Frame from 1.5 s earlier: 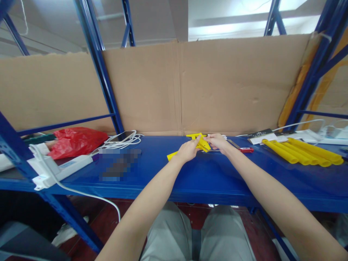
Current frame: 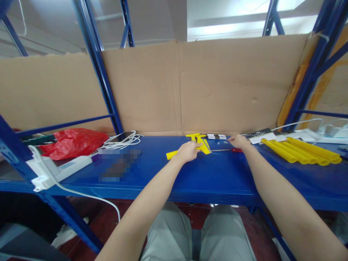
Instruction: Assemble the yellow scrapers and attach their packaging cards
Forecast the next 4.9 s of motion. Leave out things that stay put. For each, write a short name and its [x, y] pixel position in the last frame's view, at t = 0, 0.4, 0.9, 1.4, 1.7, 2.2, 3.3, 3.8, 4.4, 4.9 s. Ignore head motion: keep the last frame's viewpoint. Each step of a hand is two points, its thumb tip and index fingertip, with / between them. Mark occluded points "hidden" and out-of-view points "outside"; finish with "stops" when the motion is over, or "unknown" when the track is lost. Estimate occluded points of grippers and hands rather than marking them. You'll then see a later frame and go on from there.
yellow scraper with handle: [188, 151] [188, 151] [188, 151] [190, 152] [190, 152] [190, 152] [190, 151] [186, 150] [186, 150] [186, 134]
yellow scraper clamp plate: [204, 146] [204, 148] [205, 148] [207, 150] [207, 150] [207, 152] [207, 151] [203, 145] [201, 146] [189, 130]
small metal nut: hidden hidden hidden [219, 147] [207, 139] [204, 144] [203, 143] hidden hidden hidden
left hand: [199, 150]/[201, 145] [200, 151]/[202, 148] [199, 152]/[202, 148] [201, 153]/[204, 149] [201, 153]/[205, 149] [202, 154]/[206, 149] [201, 152]/[205, 148] [197, 149]/[200, 144] [195, 149]/[198, 141] [191, 133]/[191, 134]

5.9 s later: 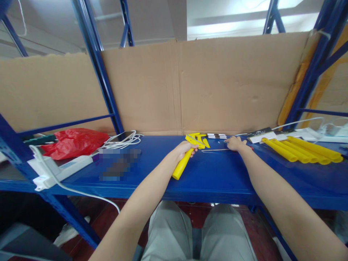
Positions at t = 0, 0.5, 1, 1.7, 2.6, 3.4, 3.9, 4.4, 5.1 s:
yellow scraper with handle: [185, 157] [185, 158] [185, 158] [185, 158] [185, 156] [186, 156] [180, 152] [175, 155] [175, 155]
red-handled screwdriver: [234, 149] [234, 149] [234, 149] [234, 149] [234, 149] [234, 149] [234, 149] [235, 149] [224, 141]
small metal screw: hidden hidden [221, 143] [206, 136] [198, 138] [196, 136] hidden hidden hidden
left hand: [197, 147]/[197, 146] [198, 148]/[198, 148] [199, 148]/[198, 147] [197, 146]/[197, 146] [198, 142]/[196, 143] [199, 141]/[196, 142] [190, 138]/[187, 139] [182, 146]/[182, 145] [182, 146]/[183, 146]
right hand: [228, 143]/[223, 141] [223, 142]/[221, 144] [223, 143]/[222, 145] [205, 136]/[206, 138] [197, 139]/[199, 140] [199, 138]/[195, 136] [206, 136]/[204, 138] [235, 150]/[235, 149] [223, 145]/[221, 144]

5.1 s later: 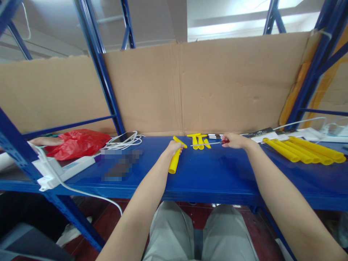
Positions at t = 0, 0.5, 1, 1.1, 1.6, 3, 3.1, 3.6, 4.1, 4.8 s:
red-handled screwdriver: [225, 141] [221, 140] [221, 140] [221, 140] [221, 141] [217, 139] [216, 140] [213, 142] [213, 142] [211, 145]
right hand: [224, 145]/[222, 144] [220, 142]/[219, 141] [221, 142]/[219, 141] [221, 142]/[219, 141] [222, 142]/[220, 142] [217, 141]/[216, 139] [216, 142]/[215, 140] [212, 145]/[213, 143] [212, 144]/[213, 145] [210, 146]/[212, 149]

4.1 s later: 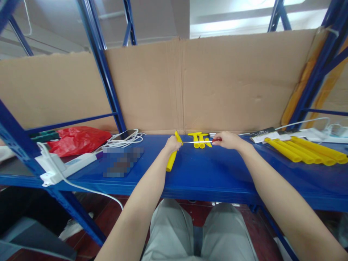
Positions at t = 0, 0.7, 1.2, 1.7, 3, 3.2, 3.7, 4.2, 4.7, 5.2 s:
right hand: [214, 142]/[214, 144] [211, 145]/[213, 148] [211, 146]/[214, 148] [211, 146]/[213, 147] [210, 150]/[215, 148] stops

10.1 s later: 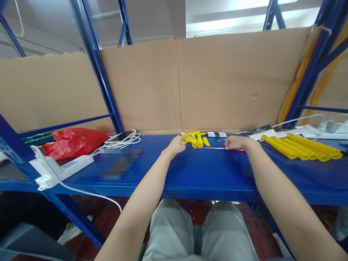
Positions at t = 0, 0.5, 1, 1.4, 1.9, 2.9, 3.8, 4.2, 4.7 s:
yellow scraper with handle: [179, 146] [187, 145] [188, 145] [189, 145] [190, 145] [189, 146] [190, 146] [191, 145] [188, 145]
yellow scraper clamp plate: [189, 138] [195, 139] [196, 139] [197, 139] [199, 139] [198, 140] [199, 138] [200, 138] [193, 131]
small metal nut: hidden hidden hidden [220, 143] [218, 141] [202, 142] hidden hidden hidden
left hand: [184, 145]/[188, 136] [192, 145]/[198, 138] [192, 146]/[200, 140] [193, 146]/[201, 140] [195, 146]/[201, 141] [195, 147]/[200, 140] [195, 147]/[201, 139] [195, 146]/[202, 138] [194, 138]/[193, 129]
right hand: [227, 149]/[227, 150] [218, 145]/[217, 143] [221, 144]/[216, 141] [220, 143]/[219, 144] [218, 142]/[218, 144] [203, 143]/[203, 144] [204, 141]/[203, 140] [206, 137]/[204, 139] [232, 141]/[228, 141]

